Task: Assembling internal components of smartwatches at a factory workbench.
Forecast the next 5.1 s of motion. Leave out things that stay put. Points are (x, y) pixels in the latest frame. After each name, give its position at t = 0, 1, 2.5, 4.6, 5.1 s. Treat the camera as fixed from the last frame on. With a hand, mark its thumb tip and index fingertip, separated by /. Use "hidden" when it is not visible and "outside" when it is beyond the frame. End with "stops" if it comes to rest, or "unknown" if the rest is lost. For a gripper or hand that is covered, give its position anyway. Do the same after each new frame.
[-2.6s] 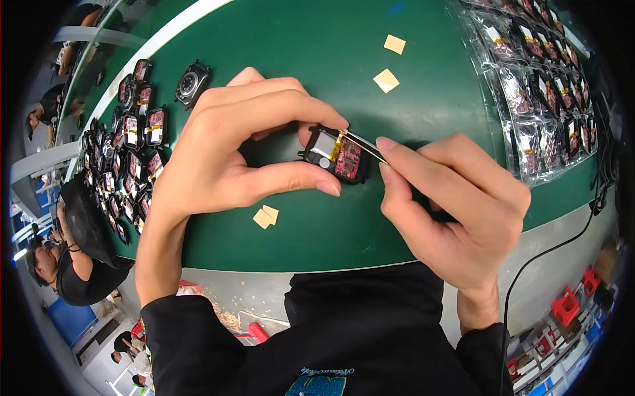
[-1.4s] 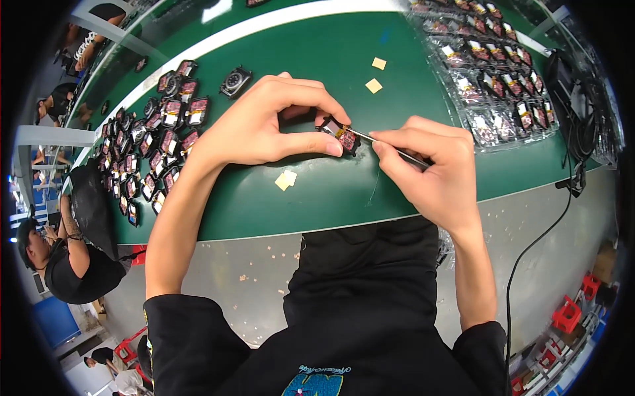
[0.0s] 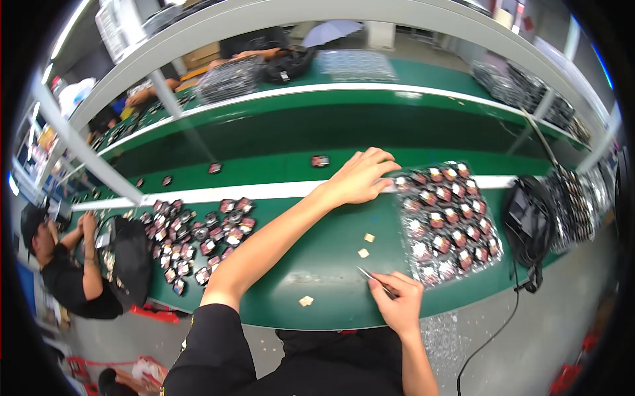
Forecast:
metal tweezers: (378, 282) hidden (369, 271) (349, 279) (348, 280)
open black smartwatch case: (319, 160) hidden (312, 271) (328, 275) (325, 276)
left hand: (388, 186)/(397, 169) (335, 210)/(349, 200) (322, 288)/(324, 257) (324, 298)/(327, 264) (316, 299)/(324, 267)
right hand: (374, 281)/(376, 273) (374, 279)/(374, 274) (372, 275)/(373, 272) (356, 286)/(352, 273) (355, 286)/(350, 275)

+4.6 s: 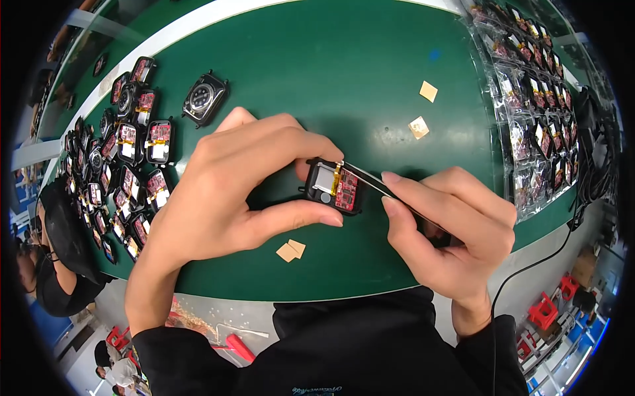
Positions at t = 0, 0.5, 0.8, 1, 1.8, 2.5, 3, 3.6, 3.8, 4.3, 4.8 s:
metal tweezers: (382, 188) (379, 192) (377, 193) (376, 198) (412, 189) (401, 200) (390, 206) (399, 201) (407, 192) (410, 186) (420, 197)
open black smartwatch case: (333, 186) (327, 190) (325, 192) (324, 197) (332, 191) (280, 132) (512, 89) stops
open black smartwatch case: outside outside outside outside outside outside outside outside (354, 8) (290, 99) (300, 138)
left hand: (328, 233)/(327, 154) (311, 242)/(320, 160) (311, 244)/(320, 159) (313, 244)/(319, 165) (336, 220)/(342, 165) (293, 165)/(287, 98) (481, 91)/(502, 67) outside (350, 32)/(365, 11) (310, 135)/(315, 74) (306, 168)/(321, 104)
right hand: (394, 201)/(390, 177) (394, 203)/(385, 182) (392, 205)/(383, 185) (389, 207)/(377, 189) (412, 191)/(411, 176) (392, 201)/(389, 183) (384, 210)/(381, 192) (390, 203)/(389, 186) (398, 193)/(399, 177) (406, 185)/(404, 172) (409, 194)/(410, 181)

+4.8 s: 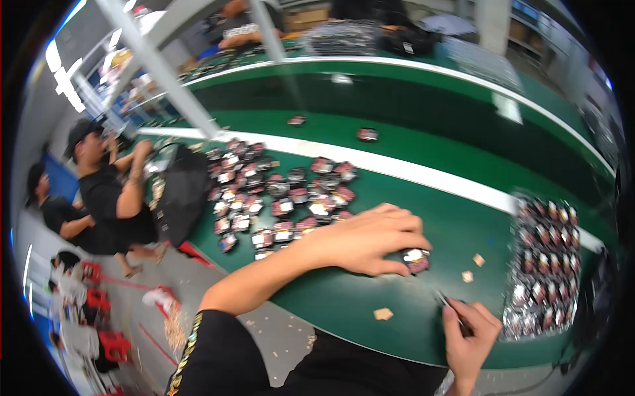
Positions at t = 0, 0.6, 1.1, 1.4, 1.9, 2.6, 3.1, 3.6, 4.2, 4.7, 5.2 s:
metal tweezers: (454, 313) (447, 313) (453, 309) (449, 306) (449, 303) (448, 306) (446, 308) (445, 308) (456, 309) (445, 304) (448, 308)
open black smartwatch case: (416, 259) (416, 276) (424, 286) (425, 287) (427, 285) (422, 288) (422, 289) (421, 289) (422, 281) (524, 317) (532, 322)
open black smartwatch case: (367, 134) (367, 134) (367, 134) (367, 134) (367, 134) (367, 134) (367, 134) (367, 134) (367, 134) (367, 134) (400, 134)
left hand: (407, 276)/(428, 248) (402, 294)/(421, 264) (405, 303)/(428, 270) (405, 306)/(429, 271) (408, 307)/(428, 269) (403, 308)/(423, 271) (405, 309)/(422, 276) (404, 306)/(422, 276) (404, 290)/(429, 265) (507, 321)/(531, 305) (449, 161)/(461, 150)

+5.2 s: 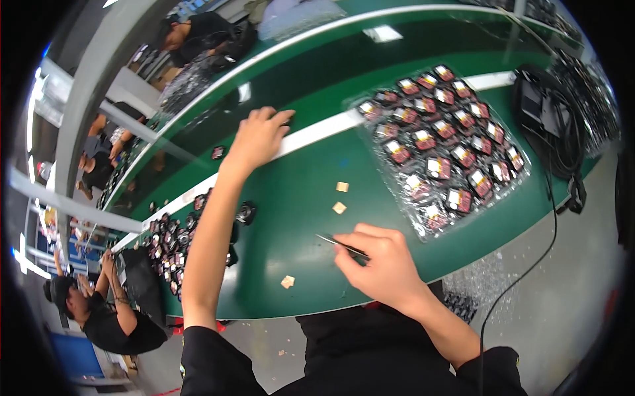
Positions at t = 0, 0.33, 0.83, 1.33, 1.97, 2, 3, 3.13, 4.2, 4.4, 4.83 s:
metal tweezers: (344, 247) (351, 244) (362, 237) (368, 226) (369, 232) (367, 235) (351, 243) (351, 241) (349, 246) (348, 247) (350, 252)
open black smartwatch case: (265, 127) (260, 126) (225, 163) (290, 216) (285, 238) (286, 238) (314, 240) (313, 239) (311, 246) stops
left hand: (288, 129)/(294, 112) (270, 132)/(271, 118) (236, 168)/(237, 154) (320, 226)/(309, 205) (309, 253)/(312, 220) (308, 251)/(311, 220) (316, 268)/(320, 227) (317, 266)/(318, 225) (308, 275)/(318, 232) (311, 276)/(317, 235) (313, 275)/(315, 239)
right hand: (342, 249)/(339, 241) (346, 248)/(344, 237) (361, 239)/(359, 232) (363, 231)/(363, 222) (374, 237)/(373, 228) (368, 239)/(367, 229) (354, 246)/(344, 234) (355, 245)/(344, 232) (354, 250)/(342, 239) stops

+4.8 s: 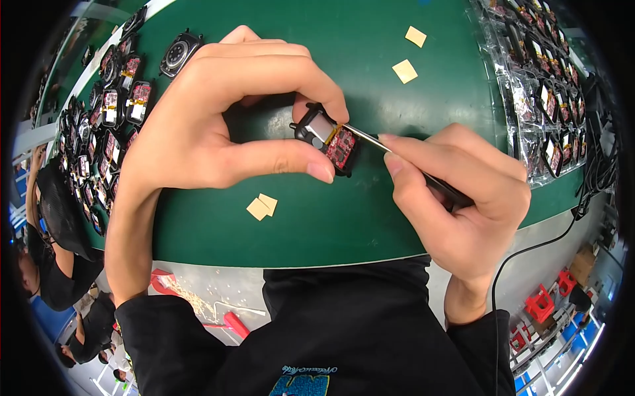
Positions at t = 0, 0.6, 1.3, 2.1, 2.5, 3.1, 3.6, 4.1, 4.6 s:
metal tweezers: (399, 158) (404, 159) (432, 134) (428, 117) (425, 109) (426, 68) (445, 86) (413, 107) (397, 123)
open black smartwatch case: (326, 139) (324, 129) (346, 129) (348, 138) (338, 96) (337, 30) (355, 57) (306, 21) outside
left hand: (309, 190)/(323, 114) (326, 174)/(334, 120) (349, 175)/(353, 116) (356, 182)/(356, 123) (351, 138)/(345, 83) (353, 52)/(321, 18) (368, 78)/(345, 38) (316, 48)/(297, 8) outside
right hand: (402, 164)/(389, 138) (397, 153)/(389, 128) (431, 146)/(429, 136) (431, 143)/(428, 126) (420, 111)/(418, 100) (419, 73)/(417, 60) (434, 87)/(430, 70) (404, 104)/(403, 85) (394, 124)/(393, 103)

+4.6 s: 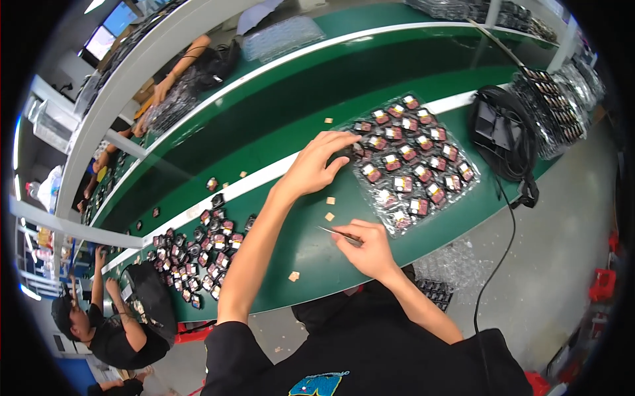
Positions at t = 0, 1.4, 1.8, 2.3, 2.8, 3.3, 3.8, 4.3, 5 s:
metal tweezers: (340, 235) (328, 209) (330, 218) (326, 225) (327, 223) (323, 224) (326, 226) stops
open black smartwatch case: (211, 184) (279, 214) (289, 222) (293, 224) (292, 222) (291, 223) (291, 227) stops
left hand: (349, 162)/(358, 140) (300, 230)/(291, 203) (302, 240)/(302, 215) (298, 242)/(299, 218) (299, 240)/(298, 216) (298, 242)/(298, 218) (296, 245)/(297, 221) stops
right hand: (338, 236)/(337, 228) (328, 211)/(326, 205) (328, 220)/(325, 212) (326, 225)/(320, 221) (327, 225)/(321, 218) (325, 226)/(317, 220) (326, 227)/(319, 222) stops

